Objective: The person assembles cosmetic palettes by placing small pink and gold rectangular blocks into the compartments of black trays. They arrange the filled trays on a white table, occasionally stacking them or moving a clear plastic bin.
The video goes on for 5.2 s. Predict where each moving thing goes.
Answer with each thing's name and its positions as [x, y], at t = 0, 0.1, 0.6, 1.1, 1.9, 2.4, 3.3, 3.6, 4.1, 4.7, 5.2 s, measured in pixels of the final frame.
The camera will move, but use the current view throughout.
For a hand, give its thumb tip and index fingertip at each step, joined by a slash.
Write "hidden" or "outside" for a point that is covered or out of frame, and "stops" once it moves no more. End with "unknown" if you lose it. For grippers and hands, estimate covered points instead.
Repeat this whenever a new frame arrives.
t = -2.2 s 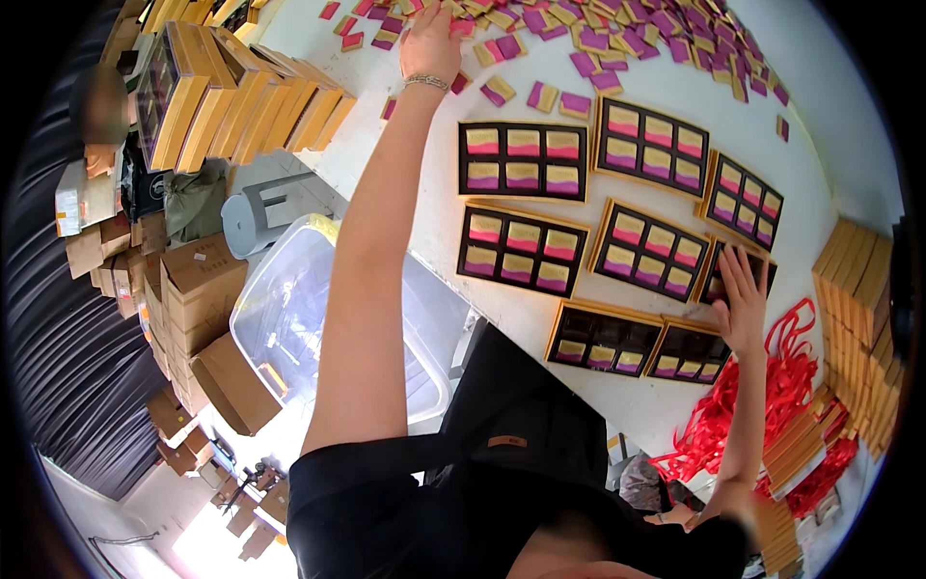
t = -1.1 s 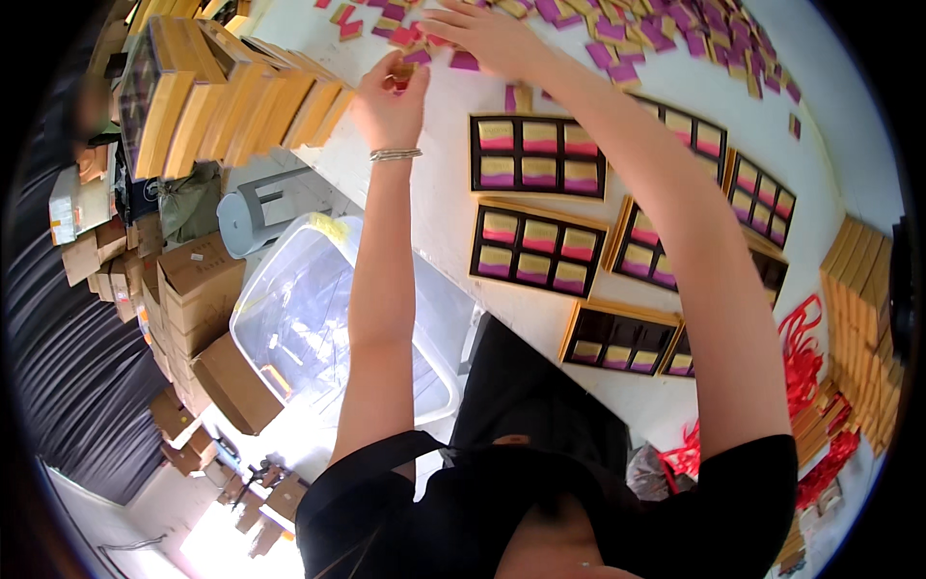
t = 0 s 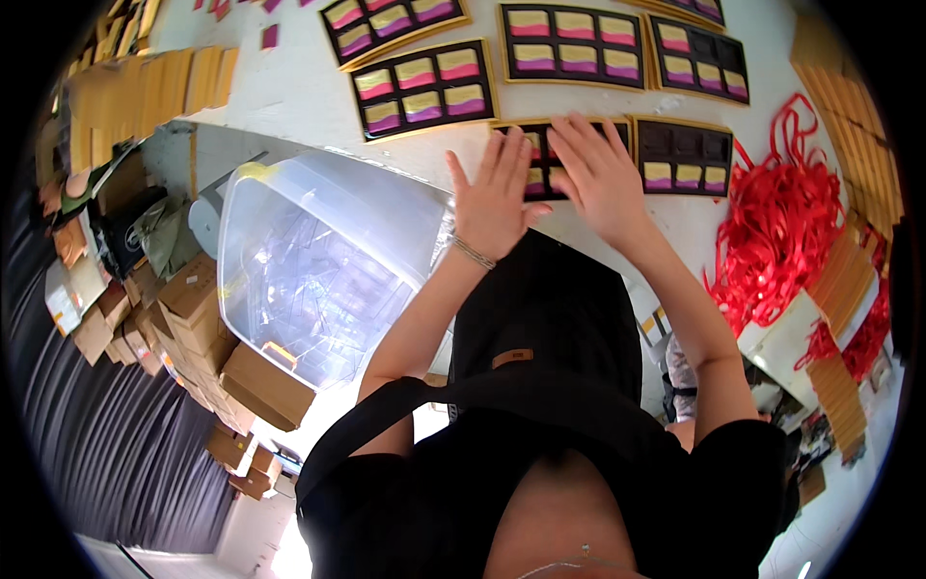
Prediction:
small pink and gold block: [483, 124] [490, 128] [525, 148] stops
small pink and gold block: hidden hidden outside outside [613, 144] stops
small pink and gold block: hidden hidden outside outside [681, 158] [636, 149] [663, 150] stops
small pink and gold block: hidden hidden hidden hidden hidden hidden hidden hidden outside [693, 45] hidden
small pink and gold block: hidden hidden hidden hidden hidden hidden hidden hidden outside [715, 50] hidden
left hand: [551, 206]/[525, 143] [551, 210]/[530, 145] outside outside [608, 146]/[624, 124] [594, 205]/[608, 143] [340, 1]/outside outside outside [694, 42]/[697, 23] [702, 109]/[713, 54]
right hand: [558, 177]/[556, 136] [551, 200]/[556, 140] outside outside [685, 153]/[692, 139] [667, 174]/[665, 152] outside outside outside [725, 52]/[720, 40] [715, 82]/[726, 50]

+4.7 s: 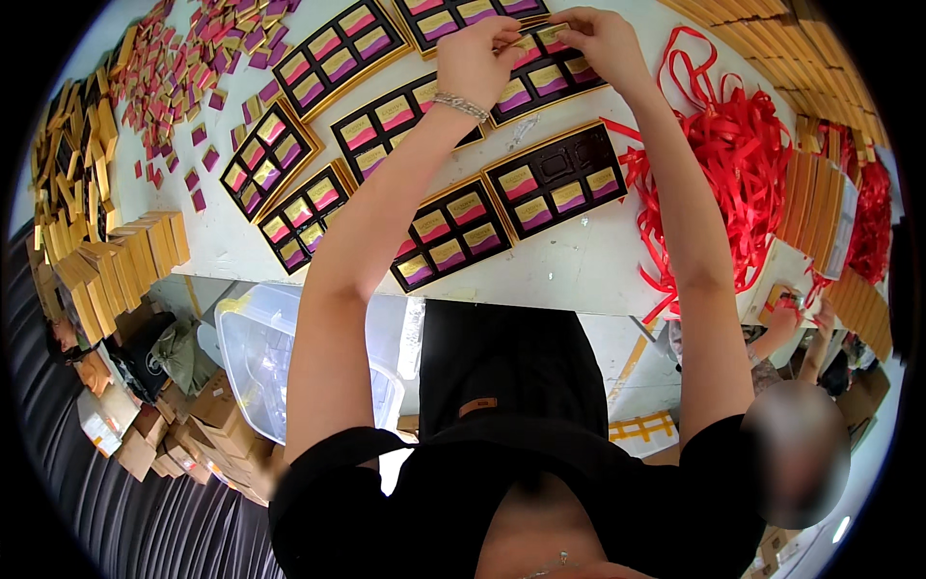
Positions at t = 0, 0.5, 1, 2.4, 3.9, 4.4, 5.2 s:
left hand: [520, 47]/[515, 25] [562, 110]/[546, 46] [361, 46]/[337, 18] [514, 190]/[491, 146] [367, 335]/[316, 334] [307, 371]/[300, 365] [424, 276]/[352, 212]
right hand: [564, 32]/[558, 22] [569, 70]/[563, 31] outside [578, 102]/[583, 93] [576, 198]/[577, 141] [564, 210]/[571, 147] [470, 259]/[394, 210]

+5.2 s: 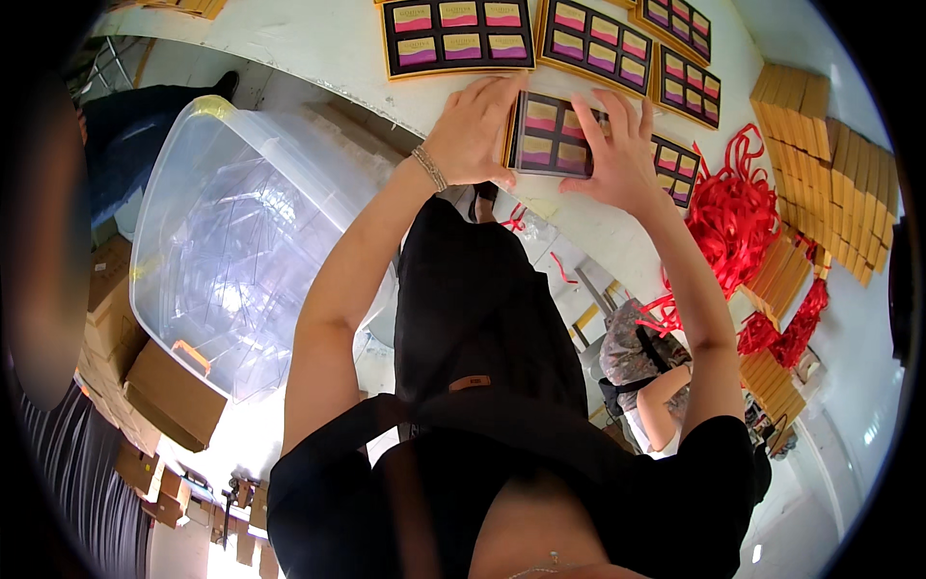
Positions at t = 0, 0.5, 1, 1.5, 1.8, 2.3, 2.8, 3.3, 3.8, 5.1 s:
black and gold six-compartment tray: [457, 33] [457, 33] [457, 33] [457, 33] [457, 33] [455, 44] [446, 46] [414, 37] stops
clear plastic lid: [570, 138] [538, 140] [540, 137] [547, 146] stops
clear plastic lid: hidden hidden hidden [346, 261] [467, 9] [451, 43] [441, 49] [414, 37] stops
left hand: [510, 178]/[519, 73] [494, 195]/[484, 100] [324, 226]/[294, 228] [324, 289]/[314, 284] [417, 84]/[332, 38] [440, 108]/[342, 36] [458, 89]/[388, 41] [358, 285]/[339, 261] [298, 324]/[292, 280] [595, 184]/[618, 102]
right hand: [568, 184]/[573, 99] [537, 184]/[532, 107] [536, 180]/[535, 106] [473, 304]/[380, 176] [504, 81]/outside [490, 82]/[440, 3] [481, 82]/[446, 7] [467, 75]/[428, 5] [477, 286]/[402, 262] [682, 198]/[666, 151]

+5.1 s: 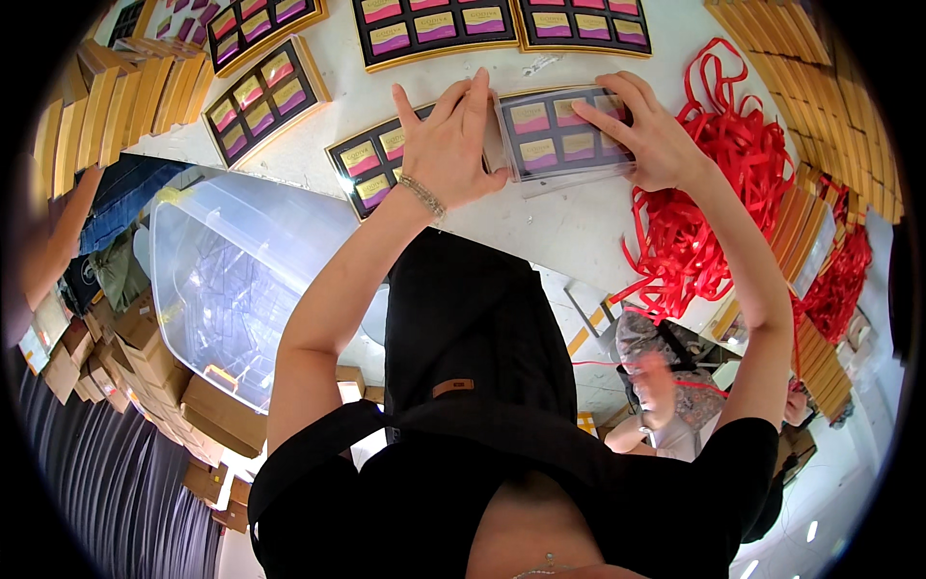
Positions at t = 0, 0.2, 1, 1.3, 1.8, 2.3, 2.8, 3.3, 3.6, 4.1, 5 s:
black and gold six-compartment tray: [398, 159] [398, 159] [398, 159] [394, 153] [400, 162] [372, 152] [360, 162] [360, 162] [360, 162] [360, 162] [385, 125]
black and gold six-compartment tray: [263, 101] [263, 101] [263, 101] [263, 101] [263, 101] [263, 101] [263, 101] [263, 101] [263, 101] [259, 106] [388, 114]
black and gold six-compartment tray: [434, 25] [434, 25] [434, 25] [434, 25] [434, 25] [434, 25] [434, 25] [427, 16] [426, 17] [241, 101] [383, 100]
black and gold six-compartment tray: [564, 132] [564, 132] [564, 132] [559, 128] [553, 136] [527, 159] stops
clear plastic lid: [398, 159] [398, 159] [398, 159] [394, 153] [400, 162] [372, 152] [360, 162] [360, 162] [360, 162] [360, 162] hidden
clear plastic lid: [566, 136] [569, 137] [561, 131] [560, 132] [555, 136] [529, 159] [523, 165] stops
clear plastic lid: [566, 136] [569, 139] [561, 128] [560, 132] [554, 136] [539, 134] [429, 14] [431, 16] [430, 17] [252, 96] [386, 100]
small pink and gold block: hidden hidden hidden hidden [438, 135] [395, 124] [383, 128] [383, 128] [383, 128] [383, 128] hidden
left hand: [500, 172]/[483, 71] [502, 179]/[493, 81] [499, 175]/[485, 77] [502, 175]/[480, 73] [416, 207]/[403, 133] [376, 200]/[358, 135] [326, 30]/[324, 26] [365, 23]/[349, 14] [375, 18]/[353, 10] [214, 129]/[206, 128] [304, 157]/[324, 86]
right hand: [636, 159]/[576, 107] [641, 160]/[579, 113] [627, 152]/[573, 102] [622, 153]/[570, 98] [615, 172]/[568, 110] [564, 219]/[573, 119] [496, 51]/outside [490, 53]/outside [483, 55]/outside [286, 100]/[254, 37] [501, 148]/[549, 58]

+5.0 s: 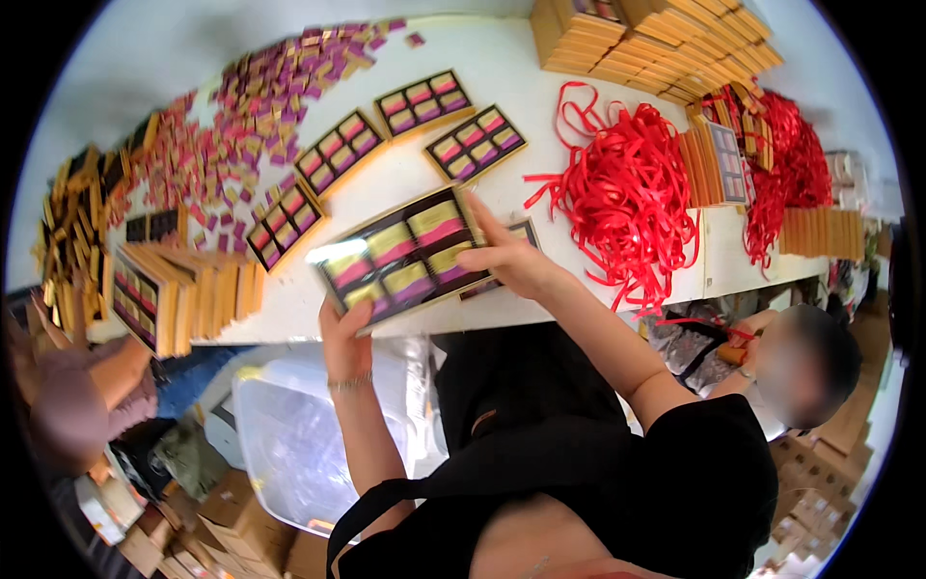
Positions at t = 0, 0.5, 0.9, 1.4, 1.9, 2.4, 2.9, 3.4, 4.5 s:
black and gold six-compartment tray: [398, 256] outside hidden hidden hidden hidden hidden hidden hidden
black and gold six-compartment tray: [499, 261] [499, 261] [499, 261] [480, 273] [509, 51] [435, 68] [435, 68] hidden hidden
tall stack of lidded gold trays: [181, 294] [181, 294] [181, 294] [181, 294] [181, 294] [192, 314] [181, 294] [468, 8] outside
clear plastic lid: [499, 261] [499, 261] [499, 261] [477, 276] [507, 48] [435, 66] [435, 66] hidden hidden
clear plastic lid: [398, 256] outside hidden hidden hidden hidden hidden hidden hidden
left hand: [369, 297]/[360, 260] outside [483, 60]/[466, 56] [457, 286]/[432, 260] [317, 331]/[307, 328] [198, 344]/[208, 312] [177, 331]/[188, 299] [388, 10]/[425, 15] outside
right hand: [460, 255]/[465, 193] [638, 49]/[632, 52] [535, 253]/[545, 223] [514, 255]/[518, 245] [535, 56]/[529, 61] [192, 251]/[210, 262] [189, 236]/[198, 261] outside/[467, 10] outside

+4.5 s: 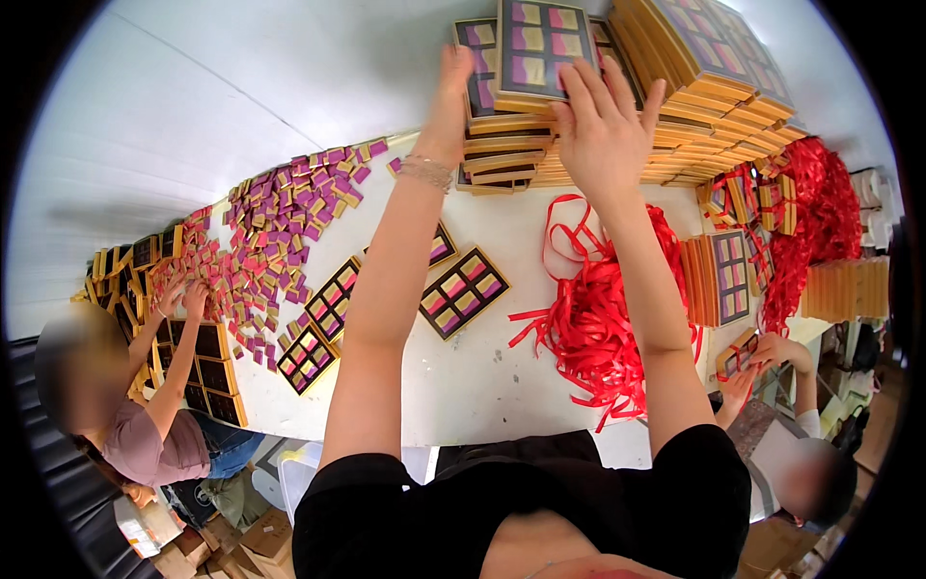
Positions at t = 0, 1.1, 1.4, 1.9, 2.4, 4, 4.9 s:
tall stack of lidded gold trays: [532, 101] [501, 132] [508, 113] [451, 161] stops
clear plastic lid: hidden hidden hidden hidden hidden [262, 400] [235, 287]
clear plastic lid: hidden hidden hidden hidden hidden [365, 418] [364, 386]
clear plastic lid: hidden hidden hidden hidden hidden [396, 386] [473, 382]
small pink and gold block: hidden hidden hidden hidden hidden [290, 366] [307, 343]
left hand: [476, 49]/[462, 47] [438, 143]/[457, 146] [460, 150]/[486, 147] [336, 387]/[303, 384] [359, 471]/[332, 464] [262, 413]/[263, 403] [322, 396]/[280, 359]
right hand: [565, 104]/[575, 75] [521, 165]/[531, 135] [511, 198]/[506, 196] [471, 270]/[463, 252] [392, 471]/[374, 466] [408, 370]/[398, 346] [474, 403]/[462, 384]

